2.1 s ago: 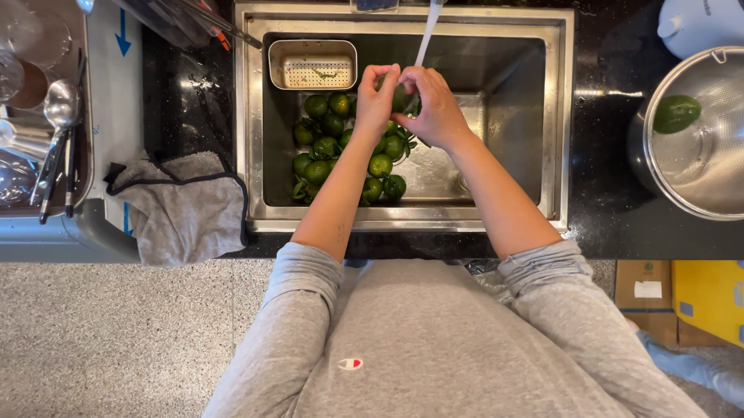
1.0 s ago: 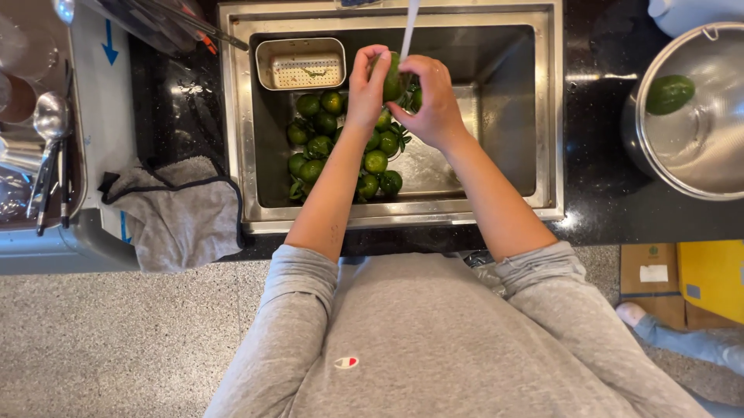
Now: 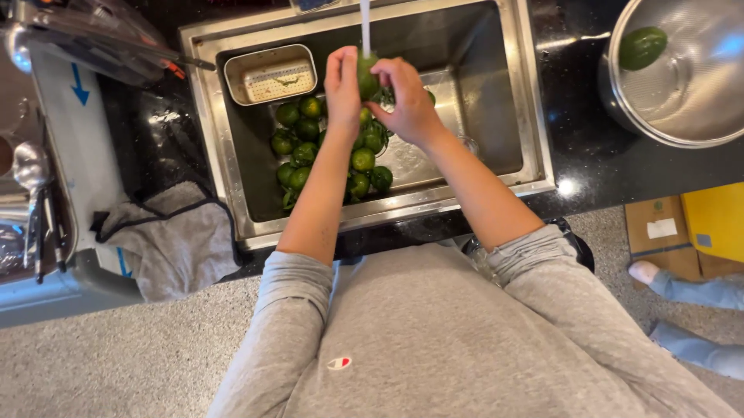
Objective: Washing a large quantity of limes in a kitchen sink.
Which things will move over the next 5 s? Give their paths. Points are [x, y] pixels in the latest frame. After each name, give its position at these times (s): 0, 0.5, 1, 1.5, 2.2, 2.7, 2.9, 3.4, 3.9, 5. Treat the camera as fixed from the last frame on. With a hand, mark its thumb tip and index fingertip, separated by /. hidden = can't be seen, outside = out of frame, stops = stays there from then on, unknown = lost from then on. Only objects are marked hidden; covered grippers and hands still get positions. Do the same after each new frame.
large green lime: [367, 77] [369, 89] [376, 105] [472, 101] [662, 70] [700, 73] stops
left hand: [346, 54]/[354, 53] [351, 64]/[356, 64] [360, 87]/[375, 90] [468, 74]/[482, 90] [606, 39]/[603, 39] [415, 29]/[429, 51] [377, 75]/[379, 80] [369, 165]/[373, 161] [366, 159]/[371, 155] [373, 92]/[368, 90]
right hand: [366, 104]/[373, 72] [368, 112]/[367, 75] [418, 103]/[425, 71] [486, 132]/[512, 90] [665, 80]/[733, 55] [579, 68]/[583, 67] [459, 104]/[454, 118] [425, 141]/[427, 140] [429, 138]/[429, 138] [397, 136]/[395, 138]

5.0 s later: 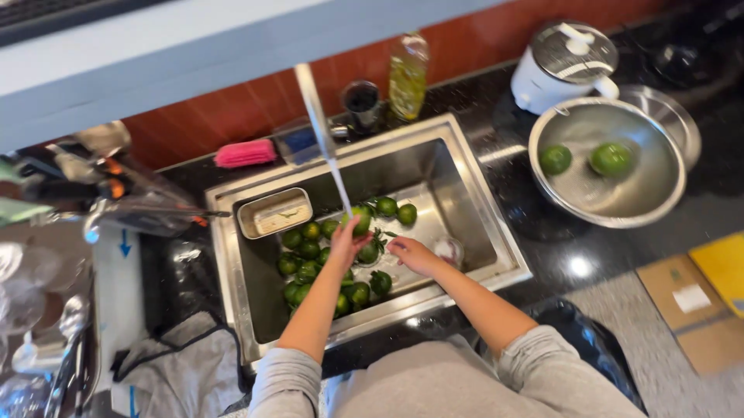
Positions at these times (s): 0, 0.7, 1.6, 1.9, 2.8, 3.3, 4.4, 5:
yellow-green lime: [359, 221] [329, 239] [381, 211] [371, 215] [346, 231] [409, 228] [538, 201] [574, 199]
left hand: [359, 220]/[356, 218] [316, 235]/[327, 229] [367, 197]/[374, 203] [354, 203]/[378, 208] [331, 213]/[344, 214] [398, 211]/[412, 213] [465, 201]/[463, 190] [570, 223]/[565, 194]
right hand: [386, 251]/[385, 252] [320, 220]/[314, 231] [375, 223]/[379, 206] [368, 229]/[376, 201] [351, 217]/[342, 210] [413, 226]/[411, 212] [522, 219]/[552, 189] [566, 210]/[574, 195]

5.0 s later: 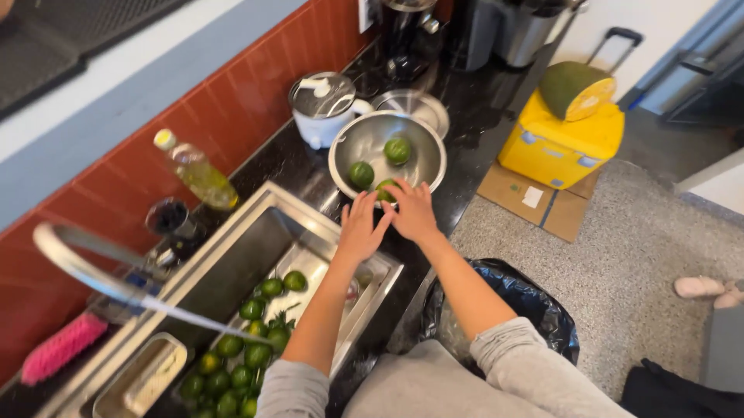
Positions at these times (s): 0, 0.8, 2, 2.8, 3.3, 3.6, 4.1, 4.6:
yellow-green lime: [387, 190] [398, 178] stops
green lime: hidden hidden [306, 292] [251, 324] [221, 340] [232, 307] [217, 301] [208, 302]
left hand: [391, 213]/[377, 190] [272, 319]/[264, 316] [290, 280]/[306, 276] [218, 331]/[250, 312] [177, 356]/[206, 333] [198, 318]/[214, 303] [205, 299]/[203, 294] [200, 297]/[202, 294]
right hand: [385, 203]/[384, 187] [310, 327]/[304, 323] [299, 293]/[291, 273] [269, 293]/[266, 295] [207, 303]/[203, 303] [206, 311]/[202, 310] [219, 291]/[207, 290] [210, 292]/[199, 298]

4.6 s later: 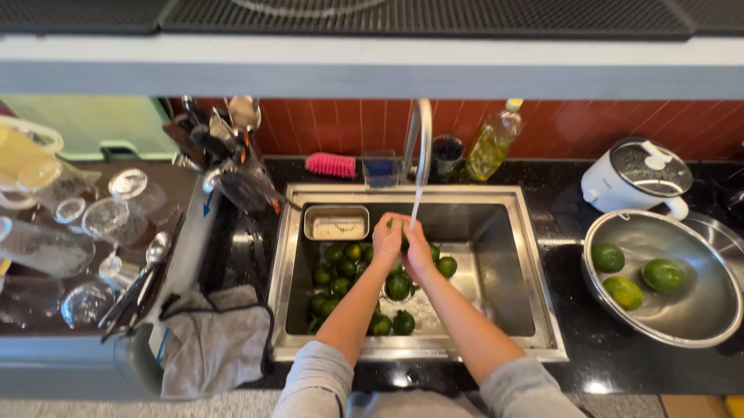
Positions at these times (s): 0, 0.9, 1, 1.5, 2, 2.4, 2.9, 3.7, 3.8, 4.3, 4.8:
green lime: [392, 224] [407, 218] [412, 214] [425, 228] [463, 271] [506, 277] [708, 279] [635, 279] stops
green lime: hidden hidden hidden hidden hidden hidden hidden [385, 309] [385, 309] [381, 313] [394, 290]
left hand: [401, 217]/[402, 216] [400, 206]/[405, 206] [412, 213]/[408, 204] [422, 221]/[417, 218] [445, 287]/[450, 262] [488, 291]/[485, 259] [557, 282]/[558, 260] [380, 319]/[377, 305] [378, 325]/[381, 309] [371, 319]/[375, 312] [389, 312]/[389, 282]
right hand: [411, 221]/[402, 217] [414, 213]/[406, 206] [424, 211]/[411, 207] [428, 228]/[421, 217] [439, 302]/[448, 267] [472, 304]/[491, 266] [637, 289]/[688, 277] [410, 287]/[409, 283] [405, 287]/[403, 285] [420, 294]/[418, 296] [425, 281]/[424, 283]

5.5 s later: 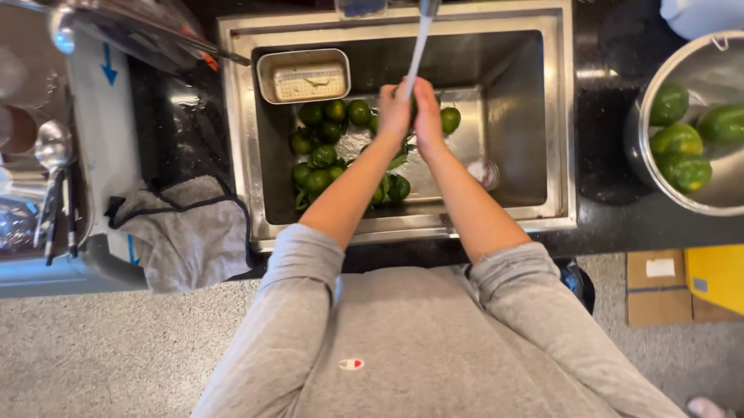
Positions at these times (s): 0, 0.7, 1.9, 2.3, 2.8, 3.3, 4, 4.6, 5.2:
green lime: [412, 107] [385, 105] [377, 102] [396, 102] [382, 99] [338, 113] [407, 158] [710, 117] [705, 125]
left hand: [404, 83]/[402, 91] [374, 90]/[383, 97] [363, 91]/[363, 83] [390, 98]/[393, 87] [367, 92]/[373, 88] [354, 133]/[338, 98] [414, 176]/[415, 139] [630, 163]/[651, 104] [460, 23]/[462, 16]
right hand: [417, 86]/[405, 78] [380, 88]/[379, 89] [372, 119]/[385, 83] [402, 108]/[403, 98] [386, 105]/[393, 96] [406, 140]/[416, 135] [414, 152]/[410, 144] [661, 138]/[728, 113] [496, 112]/[490, 103]

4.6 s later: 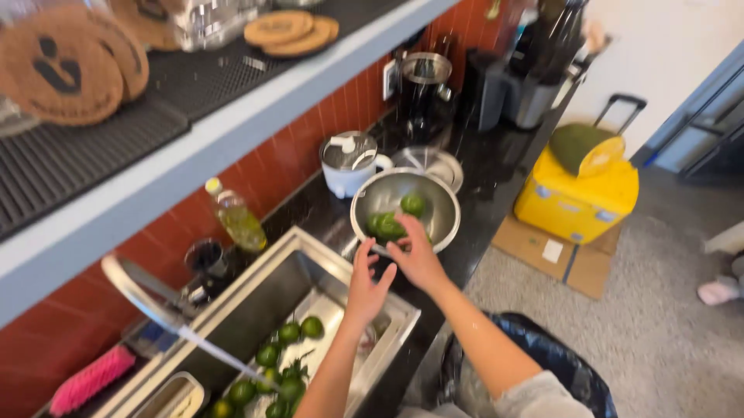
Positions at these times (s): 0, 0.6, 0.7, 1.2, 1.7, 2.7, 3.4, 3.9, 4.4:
green lime: hidden hidden hidden [287, 393] [290, 408] [269, 380] [270, 406] [321, 349] [480, 307]
sprig of lime leaves: hidden hidden hidden hidden hidden [308, 380] [306, 319] [359, 315] [527, 303]
left hand: [392, 270]/[369, 241] [250, 289]/[253, 281] [241, 315]/[247, 309] outside outside [282, 373]/[259, 380] [278, 392]/[279, 388] [305, 345]/[329, 337] [465, 297]/[477, 300]
right hand: [388, 249]/[395, 220] [312, 309]/[307, 307] [299, 331]/[293, 328] [306, 412]/[297, 398] [312, 413]/[283, 399] [280, 358]/[288, 370] [299, 325]/[318, 331] [353, 311]/[349, 316] [521, 306]/[527, 295]

